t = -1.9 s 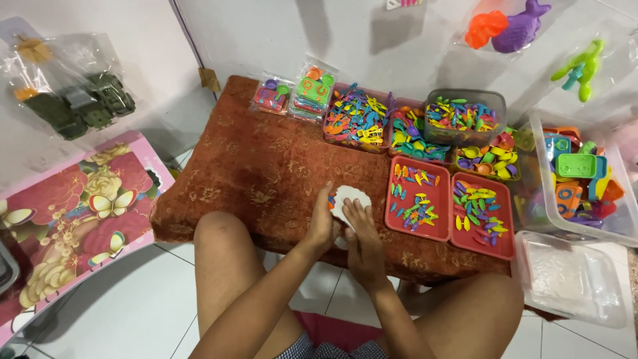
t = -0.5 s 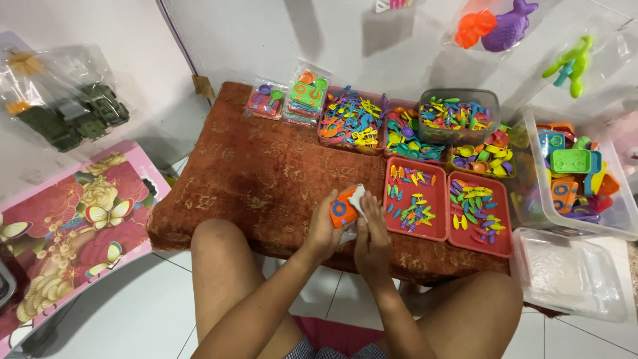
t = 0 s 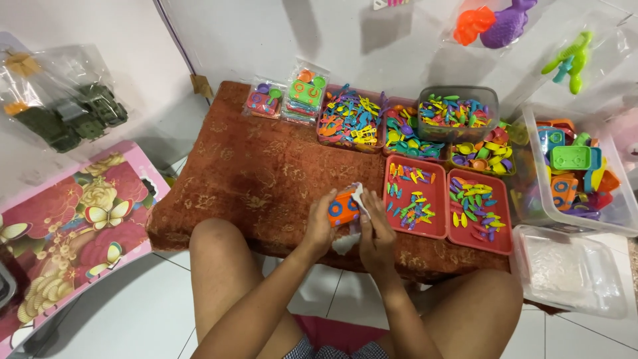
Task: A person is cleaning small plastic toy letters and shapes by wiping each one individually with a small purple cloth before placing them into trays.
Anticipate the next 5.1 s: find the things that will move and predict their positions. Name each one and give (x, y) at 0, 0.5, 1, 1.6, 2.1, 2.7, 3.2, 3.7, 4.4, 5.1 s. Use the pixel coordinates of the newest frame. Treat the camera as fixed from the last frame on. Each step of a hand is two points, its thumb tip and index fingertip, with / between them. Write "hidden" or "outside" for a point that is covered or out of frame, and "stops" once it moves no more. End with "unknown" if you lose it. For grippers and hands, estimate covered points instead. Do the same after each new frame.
orange toy stove: (342, 208) (343, 213) (333, 204) hidden hidden (334, 211) (332, 206) (332, 214) (349, 204) (366, 172)
purple and white cloth: (358, 202) (359, 199) (346, 203) (348, 202) (346, 204) (352, 200) (346, 205) (348, 199) (356, 197) (397, 186)
left hand: (332, 194)/(344, 199) (328, 189)/(354, 203) (315, 179)/(348, 183) (320, 182)/(338, 191) (314, 184)/(336, 192) (317, 182)/(343, 200) (307, 181)/(341, 185) (319, 183)/(340, 190) (347, 180)/(357, 188) (360, 152)/(375, 173)
right hand: (363, 215)/(360, 195) (355, 220)/(353, 198) (342, 228)/(339, 204) (340, 227)/(334, 208) (339, 226)/(332, 210) (346, 222)/(342, 201) (353, 220)/(347, 203) (344, 223)/(337, 205) (358, 209)/(354, 192) (399, 178)/(404, 176)

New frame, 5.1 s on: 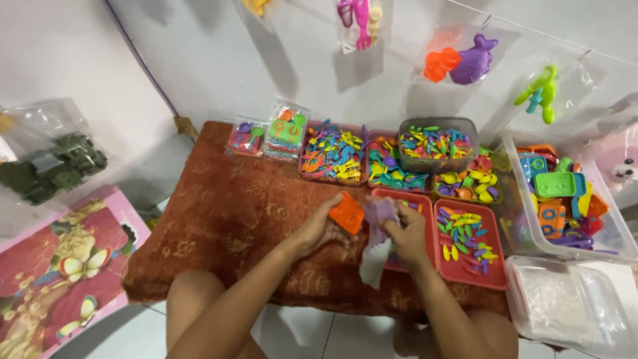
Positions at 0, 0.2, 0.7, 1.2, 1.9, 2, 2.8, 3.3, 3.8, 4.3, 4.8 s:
orange toy stove: (347, 213) (344, 207) (348, 208) (347, 209) (346, 213) (347, 213) (351, 224) (350, 220) (348, 217) (346, 224) (346, 229)
purple and white cloth: (377, 229) (372, 229) (357, 220) (355, 232) (360, 235) (356, 232) (364, 236) (362, 233) (348, 230) (358, 231) (359, 220)
left hand: (339, 194)/(357, 212) (334, 190)/(354, 206) (356, 198)/(354, 194) (343, 203)/(356, 189) (346, 199)/(348, 203) (349, 199)/(352, 203) (355, 205)/(359, 202) (356, 208)/(363, 207) (347, 207)/(358, 204) (339, 209)/(345, 197) (341, 212)/(350, 200)
right hand: (378, 221)/(383, 219) (375, 216)/(385, 213) (355, 225)/(353, 219) (365, 218)/(364, 219) (359, 225)/(356, 222) (355, 226)/(351, 222) (362, 221)/(357, 214) (358, 225)/(356, 222) (351, 233)/(347, 232) (359, 222)/(354, 219) (362, 217)/(360, 214)

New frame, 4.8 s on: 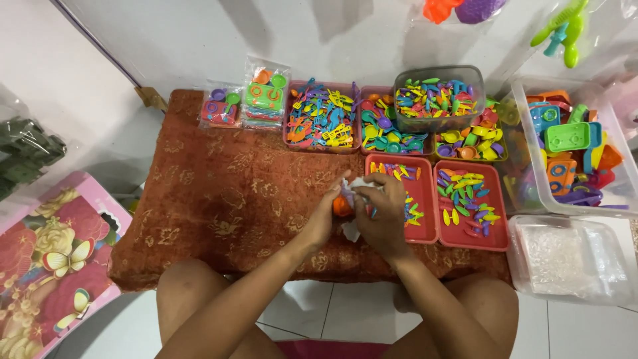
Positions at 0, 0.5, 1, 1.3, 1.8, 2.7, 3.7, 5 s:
orange toy stove: (341, 204) (344, 210) (332, 243) (332, 249) (330, 248) (330, 244) (335, 239) (335, 255)
purple and white cloth: (353, 197) (356, 203) (340, 228) (340, 246) (348, 233) (340, 238) (353, 238) (347, 243)
left hand: (333, 187)/(343, 172) (339, 188)/(354, 184) (321, 234)/(336, 208) (321, 240)/(338, 214) (324, 235)/(341, 223) (319, 233)/(337, 213) (321, 224)/(337, 212) (334, 242)/(347, 220)
right hand: (356, 194)/(354, 191) (361, 206)/(361, 201) (350, 239)/(335, 236) (351, 245)/(336, 241) (341, 251)/(329, 247) (349, 244)/(334, 238) (360, 236)/(348, 226) (344, 236)/(348, 232)

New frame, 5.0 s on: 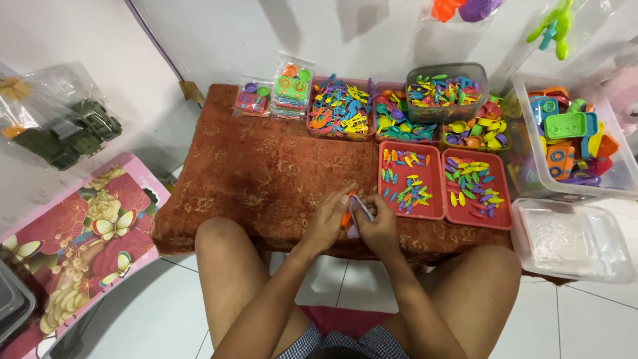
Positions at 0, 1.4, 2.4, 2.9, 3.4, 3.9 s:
orange toy stove: (347, 213) (338, 199) (335, 198) (333, 197) (330, 196) (327, 198)
purple and white cloth: (357, 212) (352, 201) (346, 212) (343, 215) (338, 219) (342, 204)
left hand: (346, 200)/(358, 185) (324, 194)/(339, 177) (323, 188)/(347, 181) (321, 187)/(346, 181) (316, 184)/(339, 177) (318, 181)/(336, 176)
right hand: (354, 206)/(358, 202) (344, 214)/(355, 195) (345, 220)/(337, 212) (336, 231)/(337, 213) (344, 224)/(337, 213) (342, 224)/(331, 210)

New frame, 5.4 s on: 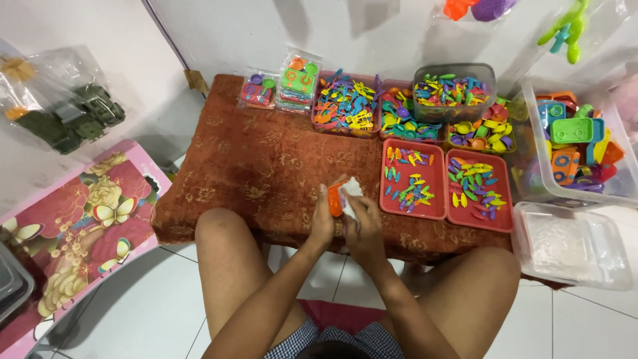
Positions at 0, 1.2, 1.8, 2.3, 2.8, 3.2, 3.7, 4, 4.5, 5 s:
orange toy stove: (335, 199) (345, 190) (337, 190) (340, 202) (335, 197) (346, 211) (349, 217) (350, 221) (342, 205) (344, 213)
purple and white cloth: (349, 197) (355, 218) (353, 207) (351, 204) (362, 203) (360, 201) (361, 205) (362, 207) (359, 202) (353, 198)
left hand: (322, 185)/(343, 176) (355, 200)/(351, 172) (329, 181)/(338, 168) (335, 180)/(347, 182) (325, 174)/(345, 180) (349, 189)/(360, 206) (348, 196)/(359, 199) (352, 199)/(360, 207) (334, 181)/(353, 197) (340, 190)/(349, 218)
right hand: (349, 214)/(343, 196) (360, 206)/(363, 198) (367, 199)/(367, 193) (351, 208)/(351, 199) (373, 201)/(373, 192) (358, 207)/(359, 203) (357, 204)/(360, 198) (361, 205)/(363, 200) (358, 204)/(359, 200) (354, 207)/(347, 203)

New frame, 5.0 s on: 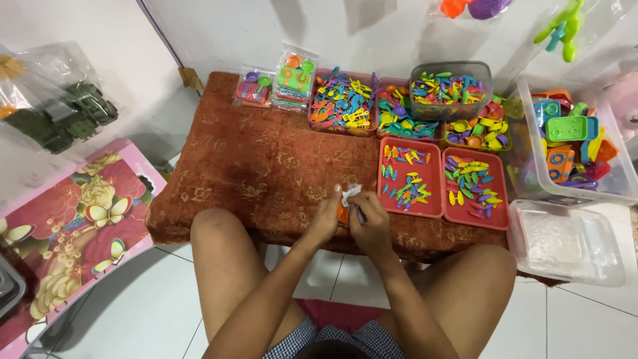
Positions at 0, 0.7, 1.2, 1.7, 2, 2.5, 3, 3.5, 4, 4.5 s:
orange toy stove: (342, 211) (342, 211) (345, 211) (345, 209) (332, 200) (326, 198) (326, 195) (325, 191) (325, 186) (334, 187)
purple and white cloth: (351, 196) (351, 195) (359, 199) (358, 200) (344, 192) (336, 192) (339, 196) (338, 197) (335, 200) (341, 202)
left hand: (338, 189)/(346, 216) (344, 185)/(349, 195) (341, 189)/(350, 220) (341, 189)/(354, 213) (333, 180)/(349, 187) (318, 178)/(331, 185) (327, 179)/(331, 182) (325, 174)/(343, 184) (326, 164)/(331, 172) (327, 172)/(339, 179)
right hand: (352, 205)/(345, 202) (353, 206)/(345, 199) (354, 206)/(355, 198) (355, 206)/(357, 201) (350, 211)/(351, 203) (337, 212)/(336, 206) (339, 214)/(337, 193) (347, 212)/(339, 202) (343, 212)/(332, 203) (353, 204)/(342, 207)

